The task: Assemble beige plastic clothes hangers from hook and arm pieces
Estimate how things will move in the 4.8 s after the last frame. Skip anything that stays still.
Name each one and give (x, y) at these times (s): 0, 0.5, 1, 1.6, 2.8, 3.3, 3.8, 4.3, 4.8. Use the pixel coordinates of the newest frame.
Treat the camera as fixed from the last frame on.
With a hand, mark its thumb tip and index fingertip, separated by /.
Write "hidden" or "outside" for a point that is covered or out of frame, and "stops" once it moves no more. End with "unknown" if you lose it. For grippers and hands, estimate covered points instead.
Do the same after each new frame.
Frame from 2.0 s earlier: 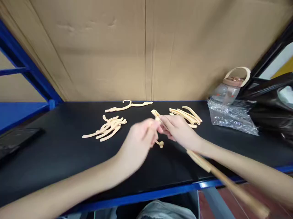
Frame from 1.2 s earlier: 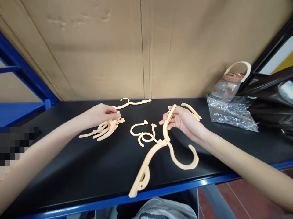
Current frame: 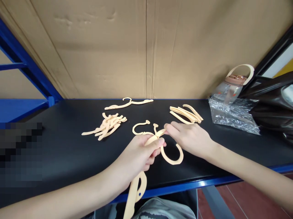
beige folding hanger: (157, 137) (158, 144) (156, 140) (150, 142) (159, 128) (205, 149) (168, 143) (155, 131) (152, 124)
left hand: (167, 139)/(162, 149) (170, 148)/(162, 156) (174, 144)/(163, 154) (161, 123)/(147, 123) (164, 139)/(167, 154) (170, 157)/(165, 169) (161, 125)/(165, 138) (157, 131)/(157, 141) (157, 126)/(156, 136)
right hand: (167, 131)/(167, 130) (167, 140)/(164, 142) (168, 129)/(171, 145) (163, 113)/(156, 120) (166, 131)/(162, 130) (168, 110)/(165, 120) (179, 110)/(180, 106) (165, 132)/(160, 128) (157, 124)/(155, 130)

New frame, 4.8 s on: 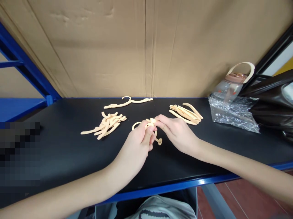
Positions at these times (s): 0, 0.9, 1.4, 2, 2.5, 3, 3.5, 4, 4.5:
beige folding hanger: (130, 102) (130, 102) (130, 102) (137, 97) (166, 103) (191, 137) (184, 134) (186, 142) (184, 151)
left hand: (157, 125)/(156, 135) (157, 122)/(160, 128) (126, 114)/(120, 109) (134, 98)/(135, 98) (163, 119)/(161, 124) (187, 172)/(190, 183) (158, 126)/(156, 134) (157, 136)/(147, 147) (156, 135)/(154, 150)
right hand: (157, 123)/(155, 128) (161, 119)/(158, 123) (180, 103)/(177, 103) (174, 105)/(170, 106) (175, 99)/(176, 107) (163, 124)/(162, 130) (159, 126)/(154, 123) (157, 130)/(156, 131) (159, 134)/(157, 137)

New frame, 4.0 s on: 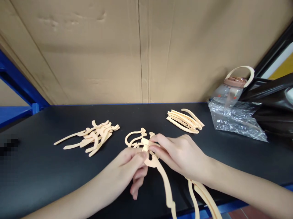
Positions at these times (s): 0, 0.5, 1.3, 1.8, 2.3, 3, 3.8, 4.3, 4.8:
beige folding hanger: (190, 181) (187, 191) (189, 167) (136, 143) (127, 158) (122, 175) (141, 139) (153, 143) (156, 136)
curved beige hanger arm: hidden hidden hidden hidden hidden (177, 104) (175, 114) (174, 124) (174, 124)
left hand: (153, 155)/(139, 169) (150, 154)/(148, 174) (115, 124)/(106, 135) (141, 142)/(141, 149) (146, 150)/(135, 157) (150, 154)/(135, 169) (146, 145)/(148, 156) (156, 163)/(147, 181) (152, 153)/(151, 152)
right hand: (153, 146)/(152, 145) (156, 150)/(153, 153) (167, 119)/(162, 115) (172, 119)/(176, 119) (151, 146)/(145, 143) (178, 108)/(173, 111) (157, 133)/(151, 130) (153, 132)/(159, 147) (168, 121)/(170, 120)

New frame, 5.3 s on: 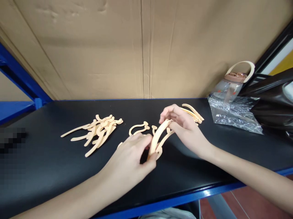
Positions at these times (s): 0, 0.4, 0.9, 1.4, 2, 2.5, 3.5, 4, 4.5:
beige folding hanger: (158, 135) (145, 129) (148, 127) (149, 131) hidden hidden hidden hidden hidden
pile of thin hanger end pieces: (98, 132) (98, 132) (98, 132) (98, 132) (98, 132) (100, 132) (115, 114) (116, 102) (111, 101)
pile of hanger arm pieces: (193, 114) (193, 114) (193, 114) (193, 114) (193, 114) (193, 114) (174, 109) (169, 103) (176, 104)
pile of hanger hooks: (142, 130) (142, 130) (142, 130) (142, 130) (142, 130) (142, 130) (142, 130) (142, 130) (142, 137)
curved beige hanger arm: (176, 115) (176, 115) (176, 115) (176, 115) (176, 115) (176, 115) (176, 115) (176, 115) (166, 112)
left hand: (156, 151)/(152, 156) (149, 135)/(143, 141) (151, 130)/(154, 144) (152, 133)/(156, 145) (139, 132)/(135, 139) (99, 122)/(95, 118) (121, 120)/(122, 108) (123, 105)/(123, 96) (133, 144)/(139, 121)
right hand: (170, 124)/(163, 119) (165, 124)/(163, 123) (159, 127)/(160, 126) (167, 129)/(155, 129) (179, 101)/(174, 102) (188, 104)/(190, 103) (171, 114)/(167, 104) (167, 106)/(167, 99) (178, 117)/(173, 116)

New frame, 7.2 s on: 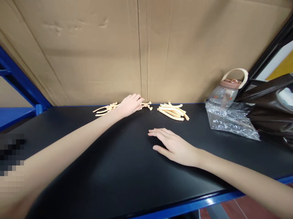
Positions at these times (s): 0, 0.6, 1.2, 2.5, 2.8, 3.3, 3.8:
beige hanger hook: hidden hidden (137, 99) (142, 126) (141, 129) (146, 128) (147, 129)
left hand: (144, 107)/(144, 103) (139, 108)/(138, 108) (140, 108)/(141, 109) (141, 126)/(142, 127) (139, 127)/(140, 128) (144, 136)/(147, 130) (141, 135)/(147, 131)
right hand: (154, 148)/(147, 136) (154, 148)/(148, 140) (154, 146)/(148, 134) (149, 136)/(149, 136) (149, 139)/(149, 138) (149, 137)/(150, 137) (167, 111)/(168, 112)

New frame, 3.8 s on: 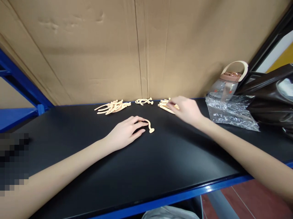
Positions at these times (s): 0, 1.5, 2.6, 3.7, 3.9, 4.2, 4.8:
curved beige hanger arm: hidden (172, 94) (155, 135) stops
left hand: (143, 130)/(149, 126) (145, 132)/(149, 126) (148, 137)/(151, 133) stops
right hand: (168, 105)/(168, 107) (180, 96)/(181, 98) (158, 121)/(161, 125) (173, 107)/(175, 106) (175, 108)/(177, 108) (175, 108)/(176, 107) (176, 105)/(176, 105)

